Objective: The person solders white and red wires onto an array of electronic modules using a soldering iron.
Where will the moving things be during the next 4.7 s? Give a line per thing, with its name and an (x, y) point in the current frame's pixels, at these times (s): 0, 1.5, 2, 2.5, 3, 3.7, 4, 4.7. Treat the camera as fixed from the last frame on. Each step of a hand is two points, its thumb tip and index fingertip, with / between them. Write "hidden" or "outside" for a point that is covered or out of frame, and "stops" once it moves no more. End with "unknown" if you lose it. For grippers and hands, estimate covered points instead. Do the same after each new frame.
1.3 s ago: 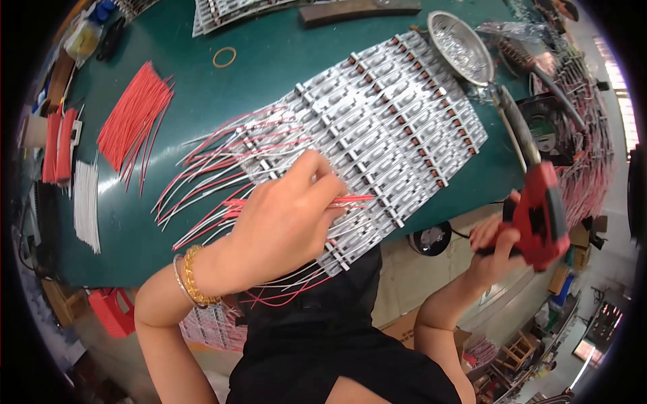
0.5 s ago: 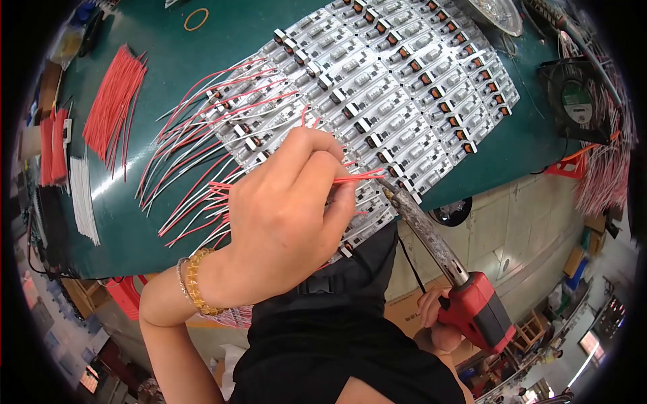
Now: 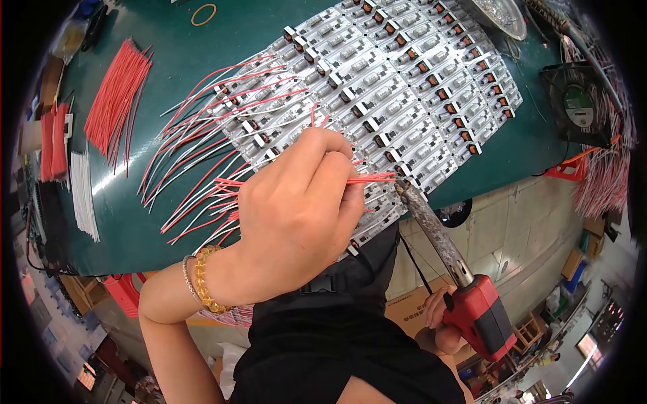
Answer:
red soldering gun: (472, 301) (485, 298) (470, 300) (489, 300) (489, 312) (473, 309) (476, 305) (485, 308)
small bunch of red wires: (356, 180) (363, 192) (375, 194) (374, 189) (387, 211) (380, 211) (381, 211) (385, 205)
left hand: (345, 184)/(339, 178) (362, 202)/(357, 194) (360, 192)/(356, 190) (367, 194)/(355, 190) (366, 214)/(369, 208) (359, 208)/(362, 209) (367, 212)/(364, 210) (382, 222)/(375, 224)
right hand: (419, 322)/(426, 316) (465, 340)/(457, 275) (437, 336)/(434, 319) (461, 345)/(459, 276) (471, 354)/(466, 286) (431, 340)/(430, 322) (445, 344)/(435, 322) (468, 346)/(460, 290)

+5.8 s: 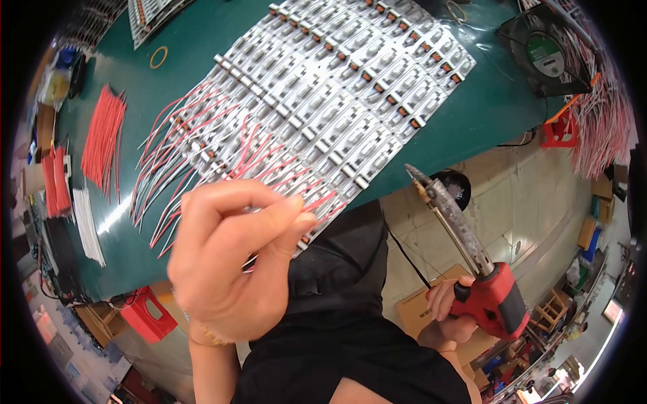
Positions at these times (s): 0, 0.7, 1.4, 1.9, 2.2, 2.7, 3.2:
red soldering gun: (491, 289) (479, 270) (481, 272) (488, 272) (494, 270) (487, 268) (485, 278)
small bunch of red wires: (311, 205) (388, 152) (390, 151) (392, 150) (390, 149) (374, 143) (379, 142)
left hand: (304, 214)/(303, 203) (371, 164)/(366, 164) (374, 164)/(368, 164) (372, 161)/(371, 163) (371, 161)/(370, 164) (362, 154)/(358, 154) (363, 156)/(358, 153)
right hand: (473, 333)/(459, 266) (464, 314)/(443, 297) (466, 315)/(444, 300) (472, 316)/(451, 282) (474, 314)/(456, 263) (470, 316)/(451, 284) (443, 296)/(441, 295)

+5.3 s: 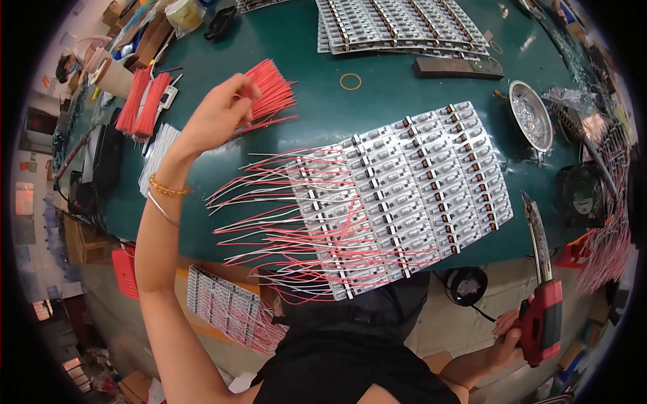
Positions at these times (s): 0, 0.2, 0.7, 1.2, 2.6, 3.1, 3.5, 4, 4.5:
red soldering gun: (543, 308) (541, 309) (524, 324) (489, 350) (478, 343) (472, 351) (477, 343) (475, 346) (477, 349)
small bunch of red wires: hidden (214, 79) (385, 139) (423, 235) (420, 227) (425, 227) stops
left hand: (250, 105)/(257, 93) (227, 83)/(238, 80) (366, 145)/(364, 149) (416, 239)/(411, 238) (409, 232)/(408, 230) (410, 235)/(408, 234) (415, 229)/(408, 230) stops
right hand: (516, 334)/(528, 297) (518, 333)/(534, 294) (498, 352)/(509, 303) (464, 390)/(463, 332) (439, 364)/(441, 363) (422, 372)/(441, 360) (435, 362)/(443, 364) (432, 367)/(441, 364) (432, 365)/(436, 364)

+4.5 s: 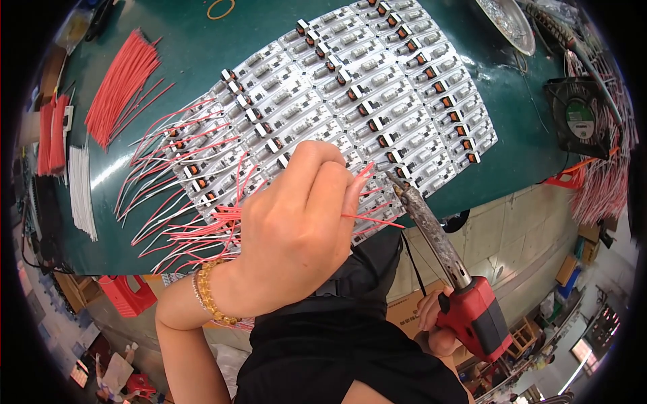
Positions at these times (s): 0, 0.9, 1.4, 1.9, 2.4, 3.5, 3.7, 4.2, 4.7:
red soldering gun: (471, 304) (471, 292) (469, 303) (482, 288) (473, 273) (494, 262) (485, 272) (469, 273) (481, 274)
small bunch of red wires: (364, 171) (349, 168) (353, 168) (352, 165) (338, 154) (329, 130) (322, 125) (329, 136) (328, 136)
left hand: (352, 181)/(341, 182) (327, 176)/(329, 170) (329, 175)/(329, 171) (335, 173)/(331, 168) (329, 161)/(326, 157) (328, 138)/(319, 135) (319, 140)/(307, 135) stops
right hand: (421, 328)/(426, 325) (422, 323)/(431, 322) (429, 348)/(431, 291) (447, 319)/(439, 284) (431, 323)/(438, 268) (475, 316)/(469, 245) (469, 328)/(462, 253) (420, 304)/(422, 300) (428, 313)/(439, 267)

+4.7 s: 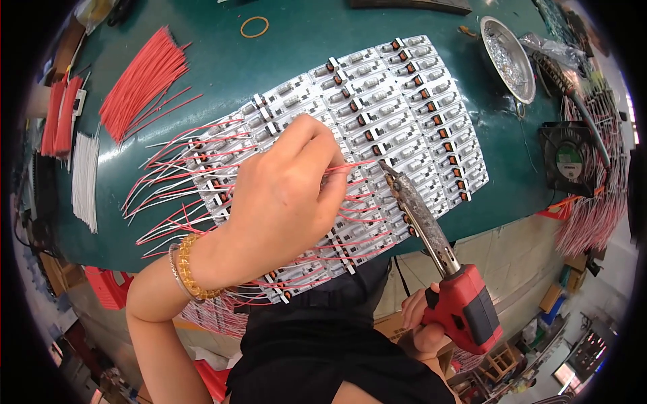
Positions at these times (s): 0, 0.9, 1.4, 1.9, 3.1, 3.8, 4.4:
red soldering gun: (462, 294) (468, 287) (465, 289) (493, 290) (449, 293) (454, 303) (462, 287)
small bunch of red wires: (344, 167) (340, 163) (323, 131) (308, 172) (334, 154) (332, 156) (316, 143)
left hand: (333, 171)/(327, 168) (331, 166)/(329, 163) (318, 142)/(313, 142) (303, 174)/(294, 173) (327, 161)/(318, 157) (321, 157)/(315, 155) (299, 147)/(297, 143)
right hand: (412, 326)/(424, 286) (441, 336)/(435, 269) (447, 339)/(441, 267) (460, 343)/(461, 271) (402, 315)/(408, 299) (407, 309)/(413, 301) (436, 337)/(426, 270)

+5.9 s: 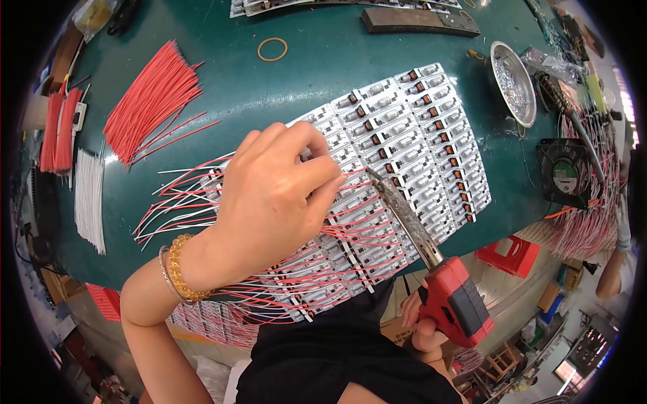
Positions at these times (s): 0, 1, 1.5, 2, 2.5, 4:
red soldering gun: (448, 286) (480, 285) (477, 286) (440, 278) (460, 276) (447, 206)
small bunch of red wires: hidden hidden (147, 112) (174, 119) (195, 135) (405, 307)
left hand: (329, 180)/(328, 177) (170, 130)/(175, 104) (158, 110)/(160, 103) (166, 116)/(172, 118) (190, 140)/(198, 134) (411, 312)/(389, 286)
right hand: (412, 328)/(424, 276) (457, 327)/(450, 267) (450, 326)/(448, 269) (396, 305)/(400, 295) (406, 297)/(428, 273) (591, 131)/(574, 117)

